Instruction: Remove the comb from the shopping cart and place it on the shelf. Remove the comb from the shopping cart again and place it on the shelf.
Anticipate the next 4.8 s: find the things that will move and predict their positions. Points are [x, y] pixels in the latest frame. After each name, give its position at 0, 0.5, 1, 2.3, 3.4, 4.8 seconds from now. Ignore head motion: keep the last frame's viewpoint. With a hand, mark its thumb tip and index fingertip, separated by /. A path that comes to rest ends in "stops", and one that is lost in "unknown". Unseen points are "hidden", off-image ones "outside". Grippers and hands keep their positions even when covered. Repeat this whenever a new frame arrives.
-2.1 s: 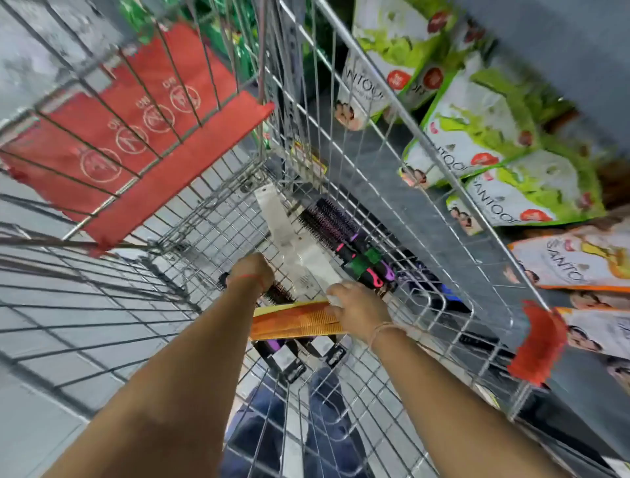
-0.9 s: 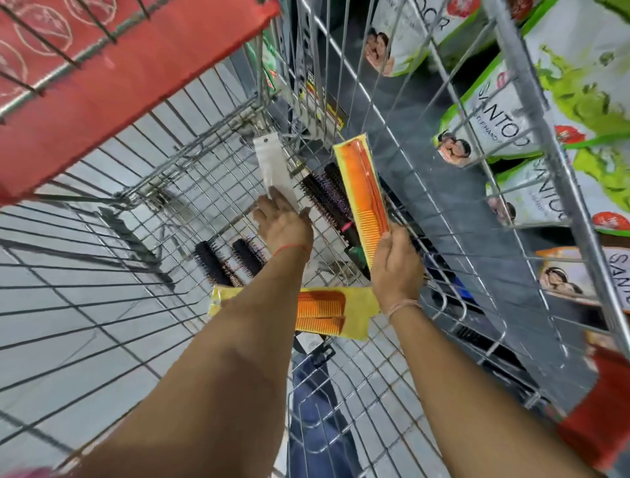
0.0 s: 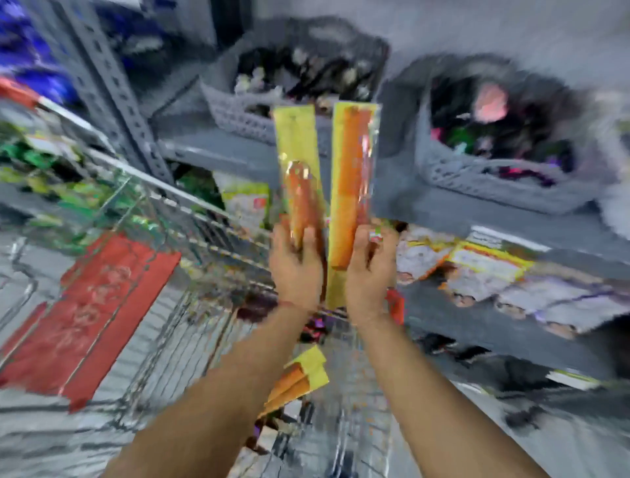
orange comb in yellow packet: [350, 197] outside outside hidden hidden hidden
orange comb in yellow packet: [301, 187] outside outside hidden hidden hidden
orange comb in yellow packet: [293, 391] [293, 391] hidden hidden [254, 371] [208, 335]
orange comb in yellow packet: [289, 376] [289, 376] hidden hidden [267, 344] [254, 316]
left hand: [306, 227]/[297, 227] outside outside [246, 274]/[259, 297] [186, 375]/[196, 393] [222, 362]/[220, 359]
right hand: [361, 228]/[364, 220] outside outside [303, 215]/[298, 241] [268, 360]/[273, 349] [268, 337]/[274, 334]

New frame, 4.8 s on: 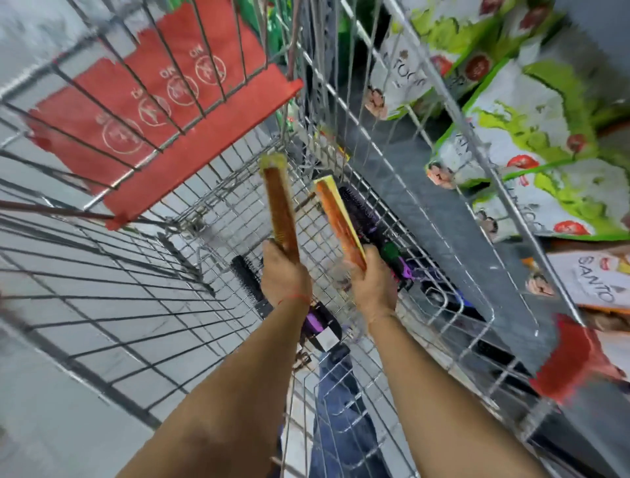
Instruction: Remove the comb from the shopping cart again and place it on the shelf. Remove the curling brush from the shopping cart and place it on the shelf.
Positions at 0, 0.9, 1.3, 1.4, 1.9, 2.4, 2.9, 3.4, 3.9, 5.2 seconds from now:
orange comb in yellow packet: [282, 217] hidden outside outside outside stops
orange comb in yellow packet: [342, 225] hidden outside outside hidden hidden hidden hidden hidden hidden
black and pink curling brush: [360, 246] [360, 246] [360, 246] [360, 246] [360, 246] [360, 246] [360, 246] [347, 250] [297, 244] hidden
black and purple curling brush: [382, 241] [382, 241] [382, 241] [382, 241] [382, 241] [382, 241] [371, 232] [366, 238] [349, 236] hidden

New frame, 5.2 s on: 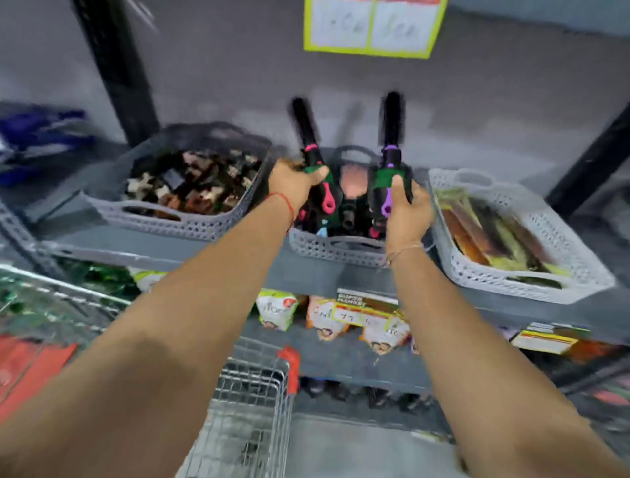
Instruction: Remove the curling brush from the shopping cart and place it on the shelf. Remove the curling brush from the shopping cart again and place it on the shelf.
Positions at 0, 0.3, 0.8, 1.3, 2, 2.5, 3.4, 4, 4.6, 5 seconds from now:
black and pink curling brush: [314, 158] [345, 197] [341, 208] [341, 208] hidden hidden hidden hidden hidden hidden
black and purple curling brush: [391, 156] [406, 196] [387, 204] [344, 220] hidden hidden hidden hidden hidden hidden
black and purple curling brush: outside outside outside outside outside outside [159, 473] [153, 431] [284, 222] [313, 210]
black and purple curling brush: outside outside outside outside outside [184, 432] [192, 431] [191, 403] [334, 217] [440, 193]
left hand: [323, 172]/[314, 168] [342, 193]/[326, 199] [335, 200]/[311, 187] [131, 310]/[127, 311] outside outside outside [173, 459]/[169, 442] [274, 268]/[288, 265] unknown
right hand: [394, 180]/[393, 182] [410, 213]/[399, 212] [393, 221]/[407, 199] [116, 332]/[129, 283] outside [191, 419]/[199, 427] [197, 448]/[206, 430] [187, 422]/[204, 408] [330, 242]/[348, 232] [450, 190]/[459, 195]

